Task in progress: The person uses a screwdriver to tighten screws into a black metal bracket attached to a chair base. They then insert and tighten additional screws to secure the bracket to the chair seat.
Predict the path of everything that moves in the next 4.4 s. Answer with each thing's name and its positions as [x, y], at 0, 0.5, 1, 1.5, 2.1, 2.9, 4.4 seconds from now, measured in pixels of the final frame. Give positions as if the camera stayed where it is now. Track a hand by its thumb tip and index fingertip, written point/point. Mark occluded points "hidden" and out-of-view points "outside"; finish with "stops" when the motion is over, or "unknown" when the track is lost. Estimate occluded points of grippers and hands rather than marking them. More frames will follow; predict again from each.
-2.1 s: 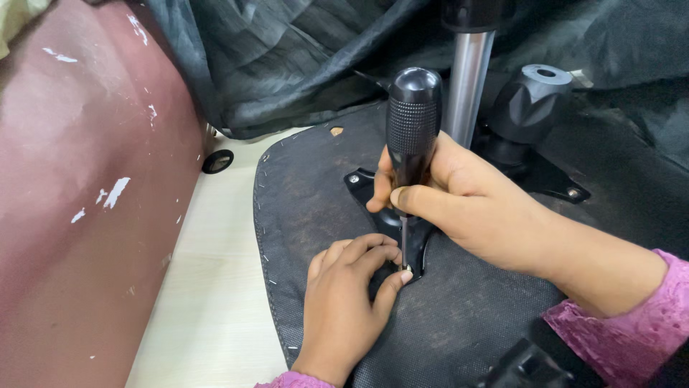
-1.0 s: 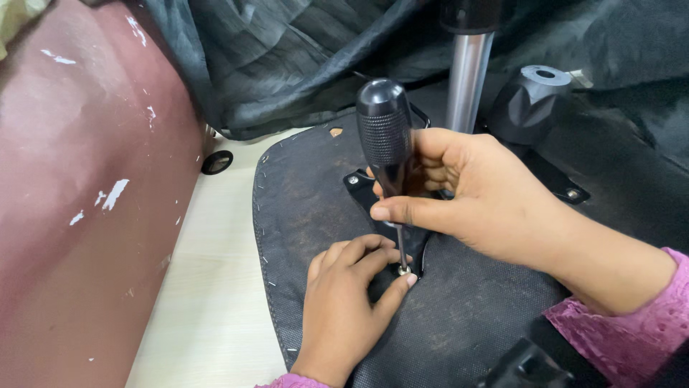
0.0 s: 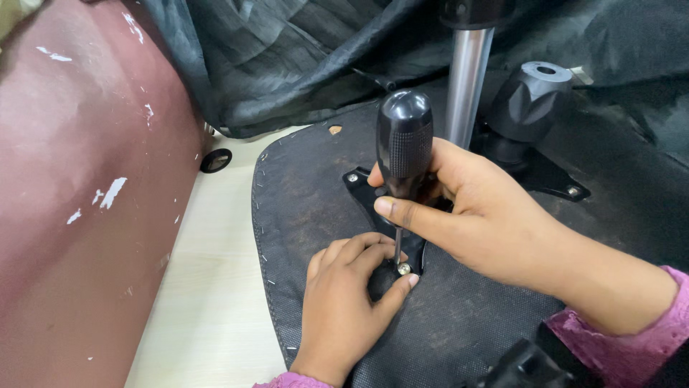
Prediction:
black-handled screwdriver: [403, 175] [401, 178] [406, 168] [379, 176] [403, 171] [407, 156] [415, 163]
right hand: [386, 213]/[381, 183] [388, 220]/[382, 190] [385, 211]/[384, 176] [391, 220]/[373, 139] [372, 217]/[380, 170] [392, 200]/[380, 153] [378, 187]/[380, 176]

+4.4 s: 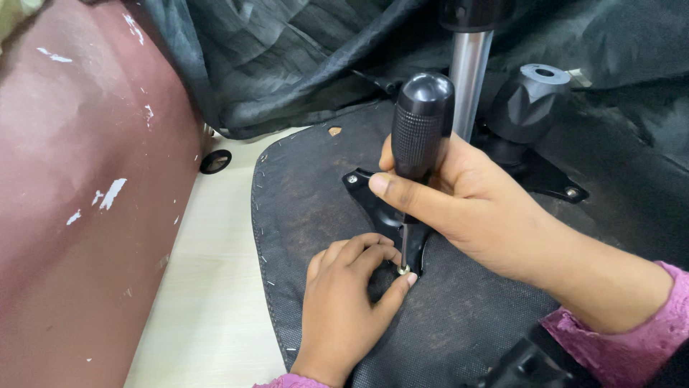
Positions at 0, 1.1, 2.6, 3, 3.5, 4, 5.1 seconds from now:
black-handled screwdriver: [416, 164] [399, 156] [400, 160] [393, 157] [385, 168] [402, 164] [406, 166]
right hand: [378, 187]/[381, 177] [406, 167]/[381, 132] [415, 134]/[400, 53] [377, 186]/[394, 84] [409, 183]/[369, 137] [372, 205]/[374, 160] [371, 205]/[376, 170]

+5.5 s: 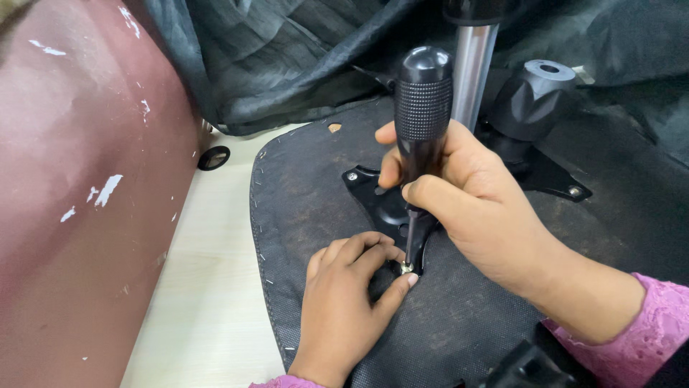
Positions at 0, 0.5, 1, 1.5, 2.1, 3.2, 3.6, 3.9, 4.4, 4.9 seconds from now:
black-handled screwdriver: [420, 149] [433, 152] [384, 161] [397, 157] [401, 161] [407, 204] [401, 219] [402, 225] [403, 229] [407, 233]
left hand: [411, 279]/[398, 259] [411, 280]/[397, 260] [412, 277]/[389, 246] [406, 276]/[377, 236] [416, 271]/[358, 215] [403, 275]/[391, 259] [405, 274]/[401, 257] [401, 273]/[393, 257] [399, 262]/[384, 257] [422, 263]/[384, 212]
right hand: [394, 186]/[384, 139] [408, 184]/[395, 121] [381, 197]/[370, 138] [386, 195]/[389, 164] [386, 193]/[390, 128] [410, 229]/[373, 175] [412, 254]/[379, 231] [411, 263]/[383, 234] [404, 284]/[403, 251] [429, 268]/[414, 254]

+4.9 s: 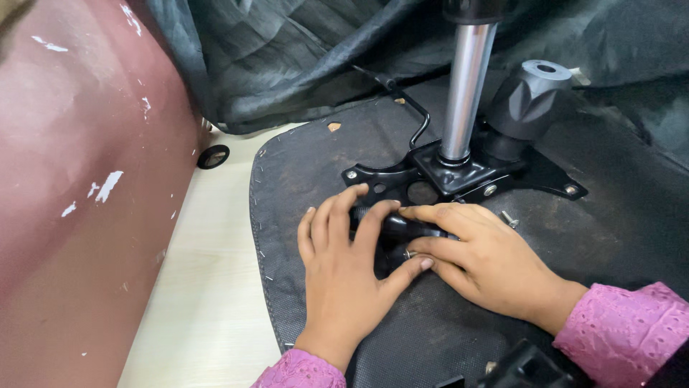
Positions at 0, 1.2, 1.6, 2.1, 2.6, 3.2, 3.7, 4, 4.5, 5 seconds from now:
black-handled screwdriver: [409, 228] [393, 182] [381, 199] [413, 143] [501, 109] [523, 170] [518, 178] [515, 171] [519, 204] [555, 183]
silver screw: [410, 254] [485, 201] stops
left hand: [424, 258]/[387, 207] [371, 212]/[356, 201] [368, 229]/[338, 206] [398, 242]/[352, 186] [389, 212]/[353, 152] [374, 192]/[355, 153] [364, 184]/[347, 154] stops
right hand: [431, 263]/[416, 250] [528, 187]/[557, 139] [420, 223]/[401, 180] [439, 178]/[438, 167] [461, 158]/[509, 128] [516, 193]/[548, 177] [529, 191]/[545, 187] [525, 186]/[539, 166] [519, 190]/[537, 177] [538, 166]/[542, 165]

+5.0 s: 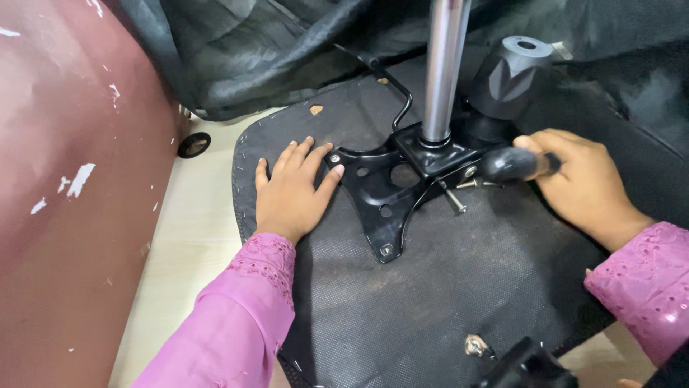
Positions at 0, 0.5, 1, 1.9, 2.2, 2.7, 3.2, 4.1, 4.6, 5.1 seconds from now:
black-handled screwdriver: [533, 164] [506, 182] [523, 164] [529, 166] [530, 167] [534, 169] [536, 166] [533, 162] [533, 161] [428, 169]
left hand: [340, 171]/[327, 145] [338, 173]/[324, 146] [332, 173]/[323, 148] [323, 154]/[300, 124] [325, 152]/[298, 123] [312, 154]/[273, 111] [315, 153]/[273, 113] [313, 161]/[266, 128] [314, 155]/[267, 125] [314, 178]/[316, 152]
right hand: [517, 147]/[520, 145] [502, 158]/[513, 158] [537, 150]/[536, 139] [535, 152]/[533, 137] [534, 149]/[530, 136] [540, 153]/[535, 138] [545, 151]/[536, 135] [542, 146]/[530, 129] [547, 142]/[535, 125] [455, 190]/[440, 169]

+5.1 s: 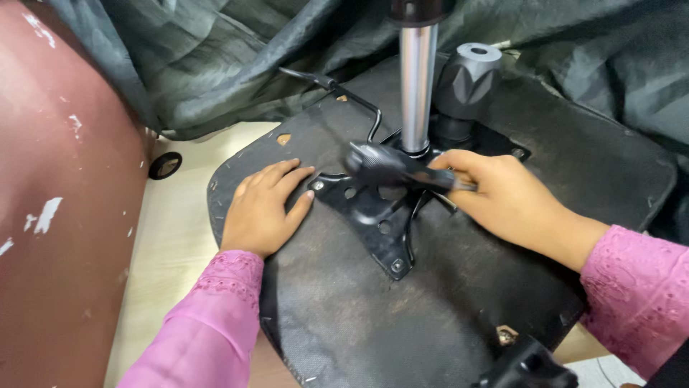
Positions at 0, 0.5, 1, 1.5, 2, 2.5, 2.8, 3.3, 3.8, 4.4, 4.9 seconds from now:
black-handled screwdriver: [422, 176] [331, 93] [325, 86] [311, 98] [282, 113] [298, 103] [298, 102] [293, 98] [293, 107] [282, 109] [311, 97]
left hand: [310, 196]/[309, 170] [327, 212]/[326, 179] [323, 193]/[321, 173] [328, 189]/[319, 186] stops
right hand: [451, 194]/[433, 175] [343, 121]/[332, 115] [325, 128]/[323, 84] [300, 137]/[299, 108] [292, 149]/[285, 91] [288, 137]/[297, 121] [286, 126]/[289, 106] [295, 129]/[285, 105] [290, 140]/[288, 106] [276, 141]/[280, 107] [308, 132]/[323, 107]

